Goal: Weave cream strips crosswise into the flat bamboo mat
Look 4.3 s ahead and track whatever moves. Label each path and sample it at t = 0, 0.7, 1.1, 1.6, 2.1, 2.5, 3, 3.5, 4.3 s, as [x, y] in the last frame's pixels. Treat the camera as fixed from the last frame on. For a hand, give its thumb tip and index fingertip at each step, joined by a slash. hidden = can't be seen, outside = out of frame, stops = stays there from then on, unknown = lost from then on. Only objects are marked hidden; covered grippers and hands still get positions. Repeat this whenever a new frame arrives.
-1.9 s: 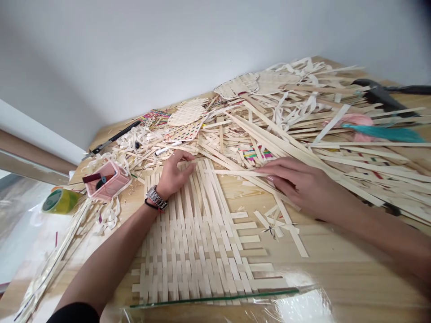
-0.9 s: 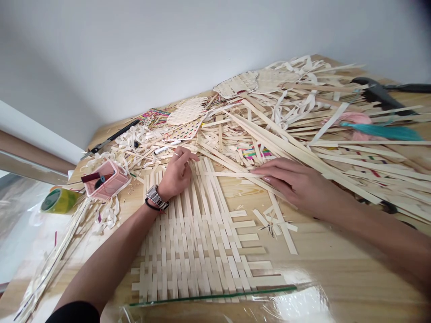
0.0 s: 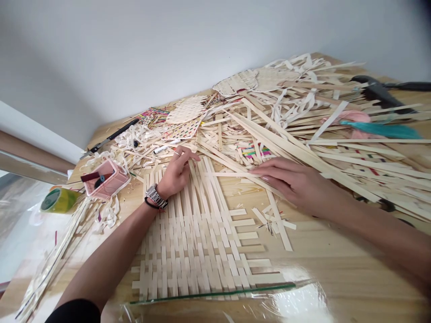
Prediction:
left hand: [185, 167]/[199, 162] [185, 171]/[201, 162] [186, 170]/[193, 155] [186, 171]/[186, 161] [187, 170]/[188, 161] [188, 174]/[190, 163] [189, 174]/[192, 161] [189, 175]/[190, 160] [185, 170]/[185, 160]

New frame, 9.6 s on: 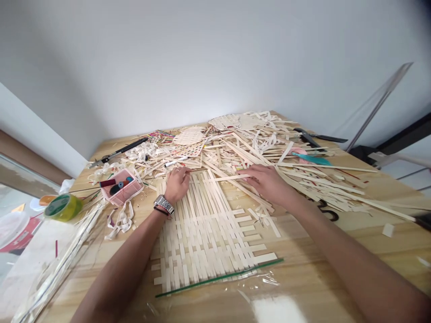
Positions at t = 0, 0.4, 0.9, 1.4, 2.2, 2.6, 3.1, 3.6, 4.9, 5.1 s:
left hand: [187, 175]/[192, 173] [186, 177]/[190, 173] [185, 178]/[189, 173] [183, 178]/[190, 173] [185, 180]/[190, 174] [184, 178]/[190, 174] [187, 174]/[189, 173] [190, 209]/[189, 208] [187, 199]/[188, 195] [181, 185]/[184, 178]

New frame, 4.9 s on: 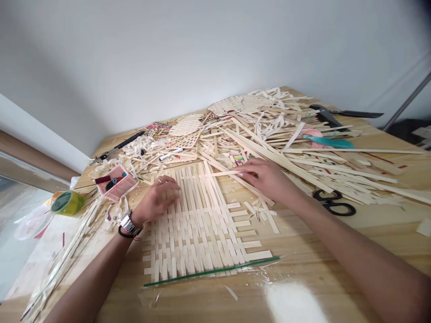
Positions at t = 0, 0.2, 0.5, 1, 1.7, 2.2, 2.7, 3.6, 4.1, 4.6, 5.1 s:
left hand: [178, 194]/[180, 190] [174, 179]/[177, 172] [176, 178]/[181, 171] [175, 178]/[178, 170] [173, 179]/[179, 170] [173, 178]/[177, 170] [175, 180]/[179, 171] [173, 176]/[174, 167] [170, 173]/[174, 169] [170, 174]/[174, 171] [167, 179]/[177, 172]
right hand: [240, 171]/[230, 172] [240, 171]/[230, 171] [240, 171]/[231, 172] [240, 172]/[232, 172] [234, 176]/[225, 175] stops

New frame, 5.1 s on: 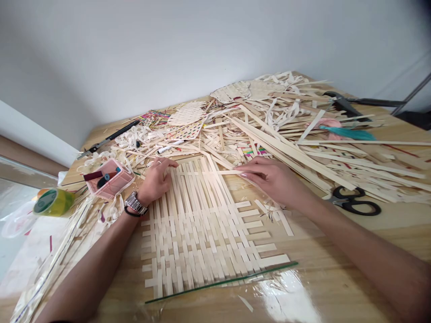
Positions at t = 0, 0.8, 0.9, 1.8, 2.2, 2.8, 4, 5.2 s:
flat cream bamboo strip: [209, 172] [208, 174] [205, 175] [201, 171] [199, 172] [195, 171] [194, 173] [193, 175]
left hand: [166, 175]/[177, 167] [168, 172]/[175, 168] [169, 171]/[176, 168] [166, 173]/[175, 170] [164, 172]/[173, 166] [161, 177]/[167, 169] [152, 178]/[162, 168] [155, 173]/[160, 170]
right hand: [242, 172]/[231, 171] [241, 174]/[230, 171] [240, 174]/[228, 172] [229, 161]/[220, 161] [226, 163]/[217, 163] [226, 162]/[219, 162] [226, 167]/[218, 165] [224, 169]/[216, 167]

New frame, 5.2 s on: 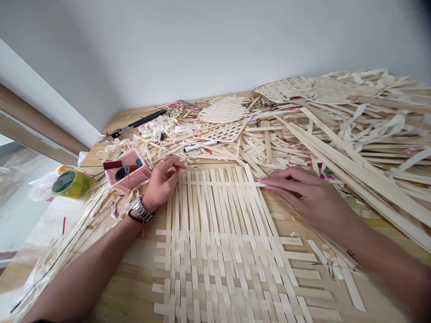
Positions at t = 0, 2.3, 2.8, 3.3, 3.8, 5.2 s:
right hand: [269, 185]/[257, 181] [267, 187]/[249, 183] [265, 189]/[247, 181] [266, 188]/[248, 182] [263, 186]/[253, 183] [268, 188]/[258, 187]

